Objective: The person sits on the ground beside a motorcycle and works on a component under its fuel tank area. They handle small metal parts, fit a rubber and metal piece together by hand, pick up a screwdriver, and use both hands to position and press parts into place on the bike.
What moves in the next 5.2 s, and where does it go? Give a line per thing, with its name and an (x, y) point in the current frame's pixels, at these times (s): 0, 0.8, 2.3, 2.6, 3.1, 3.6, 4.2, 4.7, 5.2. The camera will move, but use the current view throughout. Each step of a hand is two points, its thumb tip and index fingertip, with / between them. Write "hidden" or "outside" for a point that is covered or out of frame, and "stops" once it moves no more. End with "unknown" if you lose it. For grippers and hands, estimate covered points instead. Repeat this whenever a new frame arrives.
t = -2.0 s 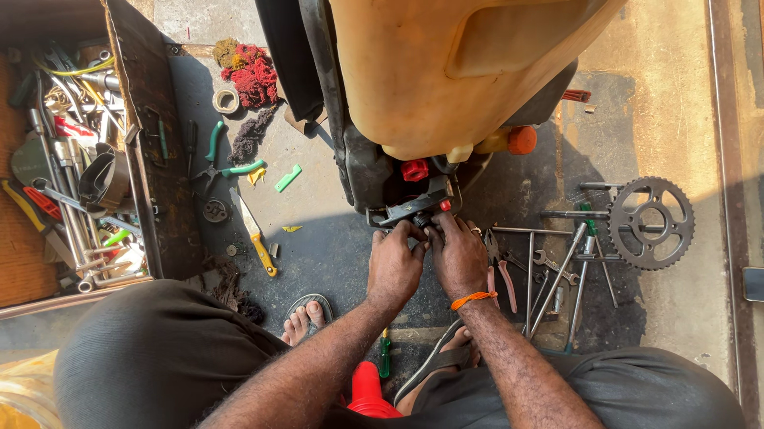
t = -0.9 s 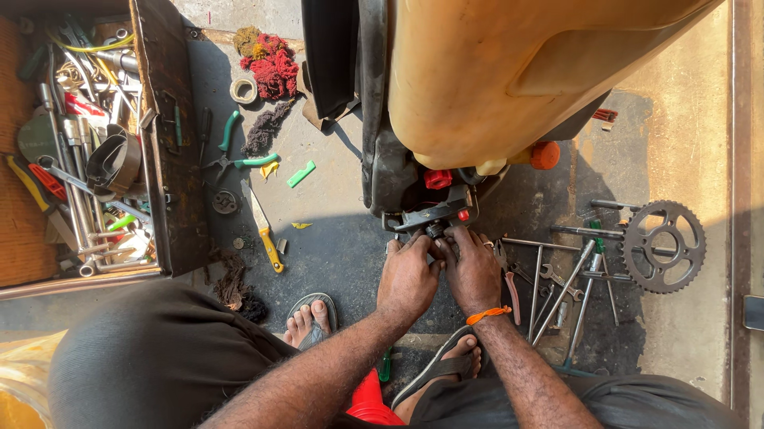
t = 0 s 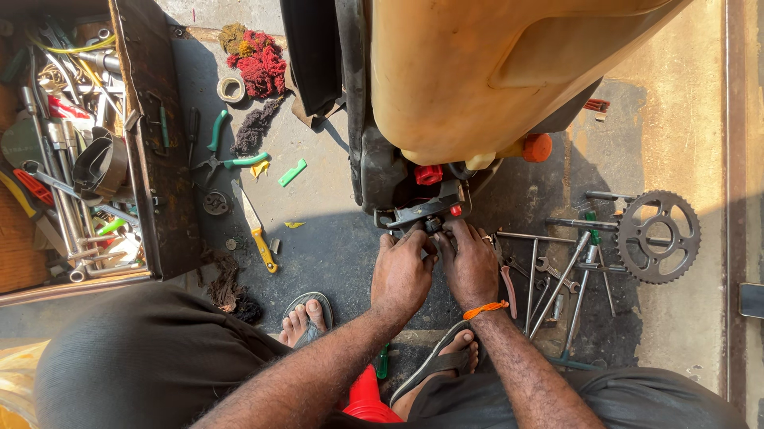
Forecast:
black throttle lever assembly with red button: (427, 212) (428, 210) (427, 199) (428, 201) (431, 193) (427, 195) (428, 194) (428, 194) (435, 195)
left hand: (429, 260)/(426, 248) (432, 248)/(422, 239) (399, 220)/(407, 219) (405, 210)/(406, 204) (404, 188)/(408, 186) (398, 195)/(412, 179) (396, 196)/(405, 188) (398, 194)/(405, 188) (439, 198)/(402, 207)
right hand: (438, 236)/(447, 230) (438, 233)/(446, 226) (427, 224)/(443, 229) (427, 223)/(441, 223) (424, 220)/(436, 218) stops

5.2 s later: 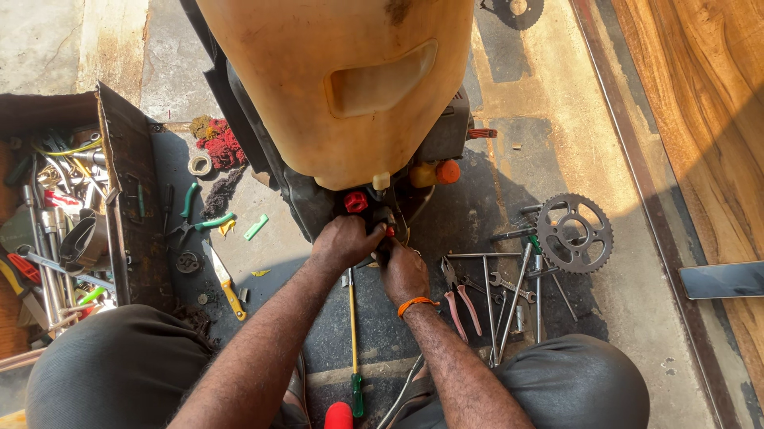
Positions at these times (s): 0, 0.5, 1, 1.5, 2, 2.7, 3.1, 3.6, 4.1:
black throttle lever assembly with red button: (383, 226) (387, 223) (385, 226) (388, 225) (387, 226) (394, 224) (396, 221) (396, 222) (393, 212)
left hand: (385, 228)/(357, 242) (400, 230)/(365, 240) (397, 223)/(368, 234) (398, 219)/(367, 229) (386, 255)/(368, 228) (378, 241)/(372, 223) (388, 239)/(382, 225) (389, 245)/(381, 212) (394, 233)/(378, 204)
right hand: (378, 253)/(384, 249) (381, 253)/(385, 248) (382, 250)/(385, 247) (384, 249)/(388, 248) (387, 250)/(390, 243) (412, 244)/(404, 237) (410, 222)/(407, 219) (400, 217)/(397, 208) (396, 219)/(386, 206)

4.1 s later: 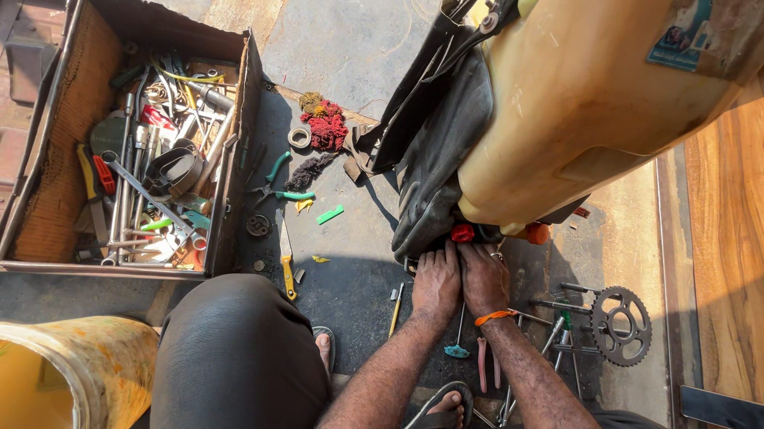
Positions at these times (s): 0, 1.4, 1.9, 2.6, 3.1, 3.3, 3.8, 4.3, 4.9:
left hand: (452, 270)/(446, 238) (442, 268)/(441, 228) (440, 270)/(438, 228) (437, 267)/(439, 227) (436, 272)/(437, 229) (438, 273)/(434, 229) (434, 270)/(435, 228) (440, 279)/(432, 232) (443, 281)/(432, 228)
right hand: (463, 260)/(458, 244) (453, 259)/(460, 259) (448, 257)/(457, 258) (454, 260)/(462, 264) (449, 261)/(457, 264) stops

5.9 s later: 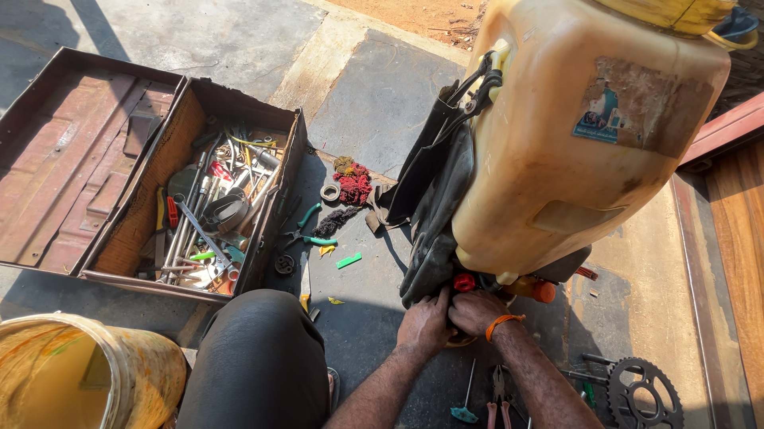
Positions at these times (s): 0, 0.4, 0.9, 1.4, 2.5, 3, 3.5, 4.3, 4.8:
left hand: (452, 335)/(446, 282) (452, 335)/(446, 284) (453, 335)/(445, 283) (454, 334)/(446, 281) (446, 331)/(445, 309) (458, 330)/(453, 309) (453, 333)/(449, 306) (414, 300)/(375, 222) (423, 323)/(395, 270)
right hand: (456, 313)/(465, 321) (455, 312)/(464, 320) (454, 311)/(464, 319) (451, 309)/(461, 313) outside unknown

